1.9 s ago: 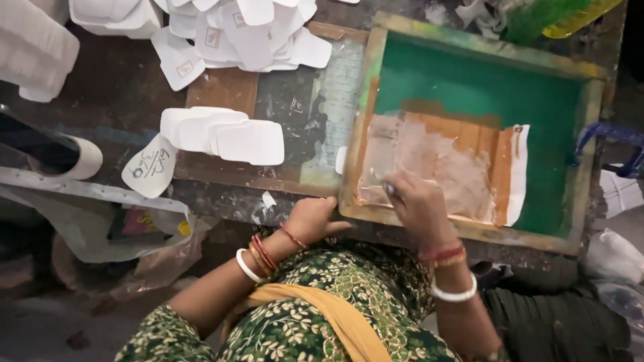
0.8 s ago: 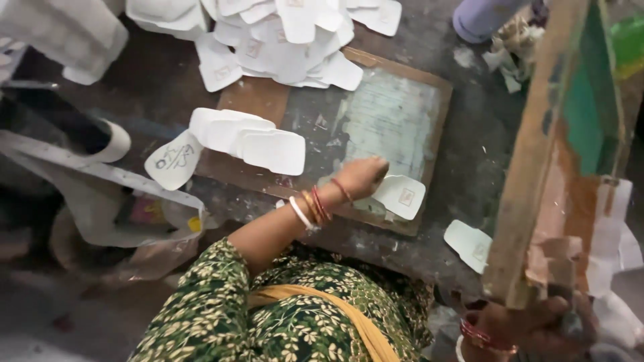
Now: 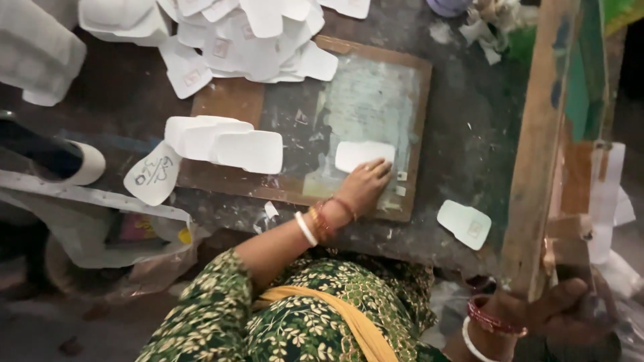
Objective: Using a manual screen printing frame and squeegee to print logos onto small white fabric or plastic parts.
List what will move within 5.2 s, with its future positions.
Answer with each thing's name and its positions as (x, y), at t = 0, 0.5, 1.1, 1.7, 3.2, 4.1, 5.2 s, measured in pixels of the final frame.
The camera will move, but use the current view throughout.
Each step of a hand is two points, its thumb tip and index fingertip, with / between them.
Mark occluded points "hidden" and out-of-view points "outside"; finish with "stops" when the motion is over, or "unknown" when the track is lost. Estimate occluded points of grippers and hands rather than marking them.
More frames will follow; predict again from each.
wooden screen printing frame with green mesh: (558, 151) (550, 144) (471, 148) (471, 156) (533, 149) (554, 151) (556, 149)
small ink squeegee: (569, 259) (554, 227) (465, 187) (387, 158) (566, 242) (570, 243) (568, 230)
stack of blank white pieces: (206, 139) (206, 139) (206, 139) (206, 139) (239, 144) (259, 140) (259, 140)
white tongue-shaped piece: (364, 157) (368, 169) (347, 171) (347, 171) hidden hidden hidden
white tongue-shaped piece: (249, 151) (249, 151) (249, 151) (249, 151) (283, 157) (299, 147) (366, 170)
left hand: (378, 192)/(389, 175) (384, 200)/(391, 194) (351, 229)/(335, 222) (355, 231)/(332, 219) (255, 135)/(229, 118) (328, 169)/(326, 155) (380, 197)/(392, 188)
right hand: (573, 282)/(590, 274) (561, 273)/(571, 266) (451, 186)/(458, 187) (386, 172)/(384, 164) (572, 284)/(586, 280) (576, 291)/(588, 289) (577, 272)/(588, 268)

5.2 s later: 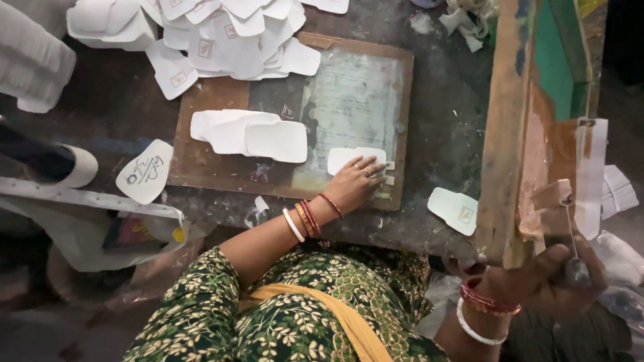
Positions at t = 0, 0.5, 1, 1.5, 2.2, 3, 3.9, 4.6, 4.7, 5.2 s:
wooden screen printing frame with green mesh: (538, 126) (468, 121) (454, 142) (505, 118) (547, 132) (557, 147) (553, 139) (455, 143) (456, 142) (465, 130)
small ink squeegee: (554, 206) (408, 198) (369, 181) (502, 221) (571, 233) (581, 233) (576, 219) (372, 149) (370, 146) (401, 207)
white tongue-shaped piece: (356, 162) (335, 164) (335, 164) (359, 175) (232, 24) stops
white tongue-shaped piece: (276, 141) (276, 141) (276, 141) (276, 141) (275, 146) (306, 143) (352, 166) (239, 57) stops
white tongue-shaped piece: hidden hidden hidden hidden hidden (283, 146) (321, 153) stops
left hand: (372, 189)/(383, 179) (355, 214)/(358, 213) (340, 227)/(321, 216) (349, 178)/(346, 162) (297, 178)/(299, 165) (334, 174)/(336, 166) (369, 195)/(376, 193) (342, 227)/(321, 217) (342, 228)/(321, 217) (357, 247)/(348, 230)
right hand: (565, 248)/(577, 243) (412, 208)/(417, 198) (372, 202)/(363, 188) (504, 234)/(511, 228) (582, 274)/(595, 273) (594, 283)/(610, 278) (593, 268)/(606, 263) (378, 166)/(374, 155) (376, 168)/(370, 156) (402, 223)/(407, 215)

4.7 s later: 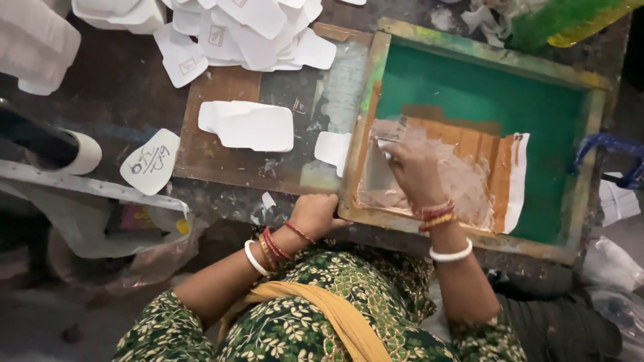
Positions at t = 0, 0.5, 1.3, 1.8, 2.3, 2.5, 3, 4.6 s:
wooden screen printing frame with green mesh: (473, 141) (488, 129) (568, 139) (570, 145) (528, 128) (477, 135) (474, 143) (571, 134)
small ink squeegee: (384, 142) (415, 205) (593, 242) (597, 243) (491, 226) (420, 193) (389, 149) (600, 237)
white tongue-shaped piece: (332, 147) (332, 147) (349, 155) (363, 167) (355, 168) (355, 168) (355, 168) hidden
left hand: (351, 223)/(330, 212) (369, 245)/(359, 227) (348, 145)/(349, 129) (378, 194)/(389, 183) (388, 223)/(391, 220) (360, 215)/(338, 210) (355, 224)/(332, 214) (363, 149)/(366, 145)
right hand: (390, 164)/(384, 152) (415, 222)/(421, 214) (600, 291)/(615, 282) (604, 293)/(625, 288) (484, 232)/(501, 225) (424, 206)/(429, 195) (392, 160)/(395, 155) (571, 277)/(597, 297)

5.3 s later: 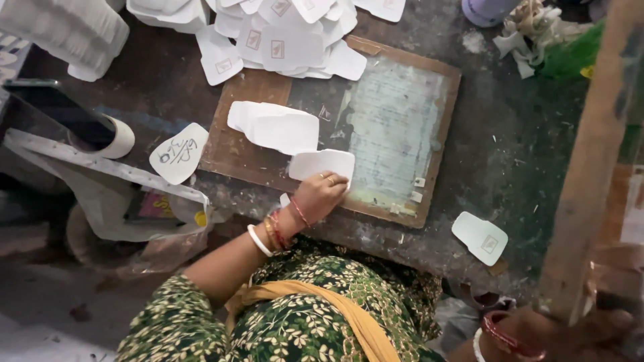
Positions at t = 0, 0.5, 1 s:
small ink squeegee: (616, 271) (604, 267) (610, 275)
white tongue-shaped piece: (323, 166) (362, 176) (384, 175)
left hand: (343, 188)/(342, 187) (374, 203)/(380, 195) (399, 206)/(407, 197)
right hand: (594, 288)/(640, 315) (619, 304)/(630, 304) (628, 312)/(640, 311)

